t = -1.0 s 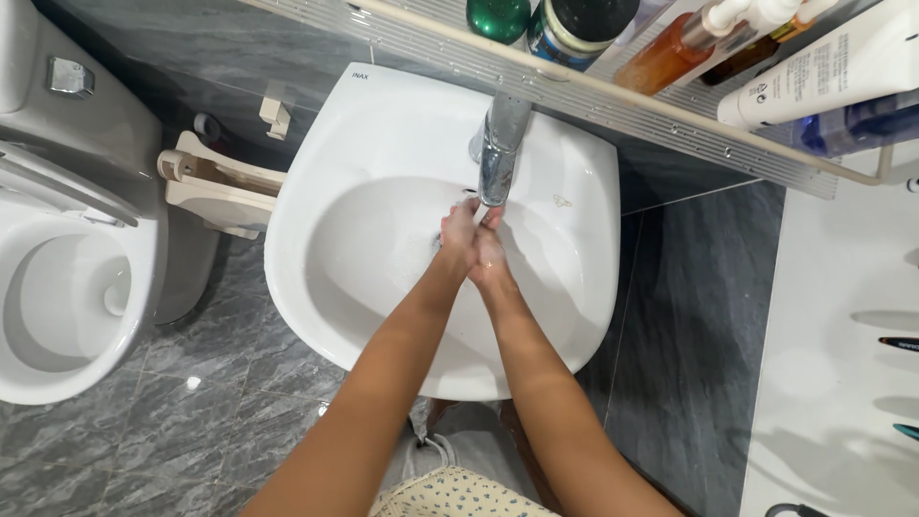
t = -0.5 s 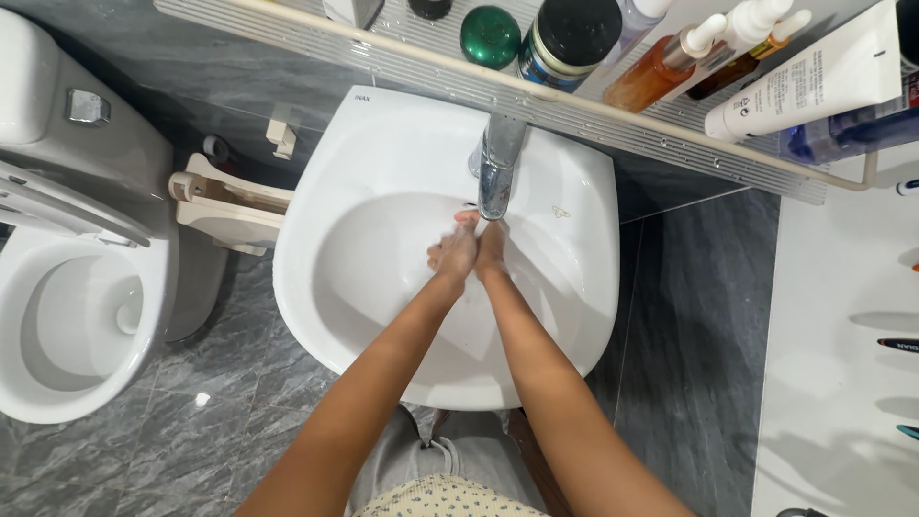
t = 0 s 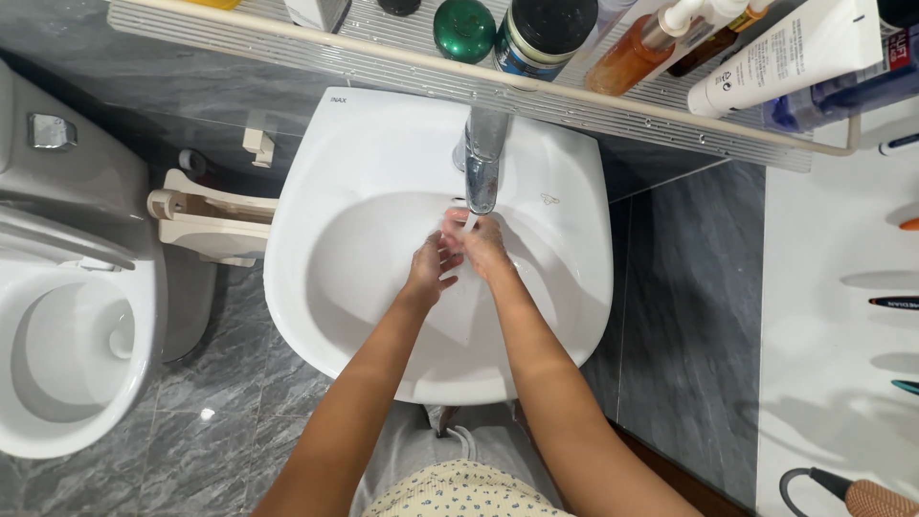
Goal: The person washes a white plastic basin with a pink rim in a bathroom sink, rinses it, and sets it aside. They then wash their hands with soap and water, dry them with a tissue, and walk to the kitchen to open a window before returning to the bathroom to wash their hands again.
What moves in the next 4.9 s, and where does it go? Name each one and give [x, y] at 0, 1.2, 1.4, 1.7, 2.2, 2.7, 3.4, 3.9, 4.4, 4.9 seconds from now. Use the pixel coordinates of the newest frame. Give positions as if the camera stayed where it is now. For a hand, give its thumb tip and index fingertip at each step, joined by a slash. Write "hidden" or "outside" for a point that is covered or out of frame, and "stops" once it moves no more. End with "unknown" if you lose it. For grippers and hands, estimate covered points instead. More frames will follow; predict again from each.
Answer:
left hand: [439, 234]/[452, 243] [460, 248]/[470, 245] [463, 242]/[474, 237] [477, 228]/[476, 237] [472, 220]/[468, 207] [483, 243]/[448, 224] [464, 217]/[479, 217] [458, 222]/[452, 223] [412, 231]/[412, 236] [439, 226]/[441, 237]
right hand: [447, 222]/[447, 217] [458, 131]/[460, 115] [460, 134]/[459, 118] [460, 134]/[464, 109] [480, 232]/[455, 220] [451, 217]/[444, 217] [470, 233]/[458, 226] [453, 230]/[446, 229] [456, 223]/[458, 231] [461, 216]/[455, 226]

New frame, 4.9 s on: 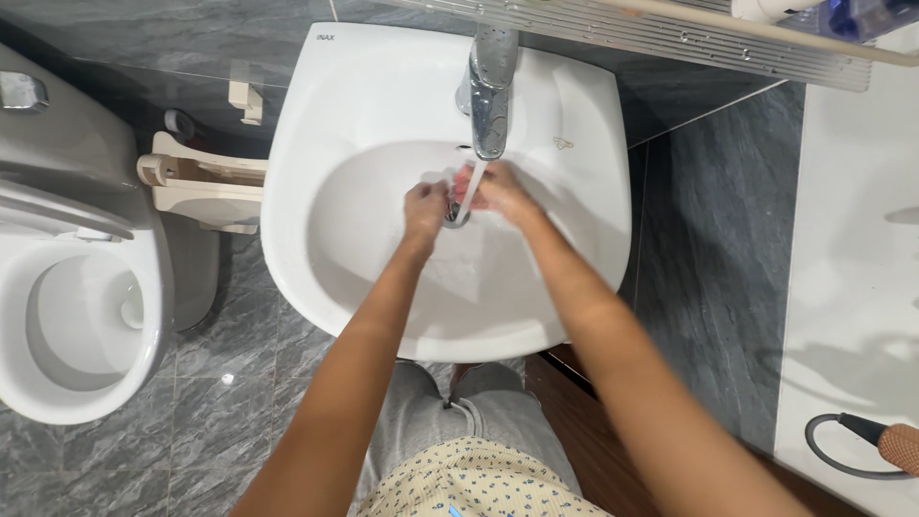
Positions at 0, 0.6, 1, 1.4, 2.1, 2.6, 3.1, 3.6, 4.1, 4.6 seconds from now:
left hand: [444, 180]/[446, 191] [460, 162]/[472, 163] [469, 191]/[458, 191] [408, 192]/[422, 192] [478, 166]/[482, 170] [475, 184]/[461, 179] [487, 167]/[480, 164] [496, 160]/[471, 156] [467, 183]/[458, 179] [471, 168]/[497, 70]
right hand: [466, 168]/[461, 179] [469, 171]/[453, 172] [468, 188]/[473, 192] [445, 165]/[431, 165] [476, 183]/[454, 180] [473, 180]/[466, 177] [482, 168]/[452, 173] [466, 165]/[458, 162] [454, 183]/[461, 183] [473, 182]/[474, 192]

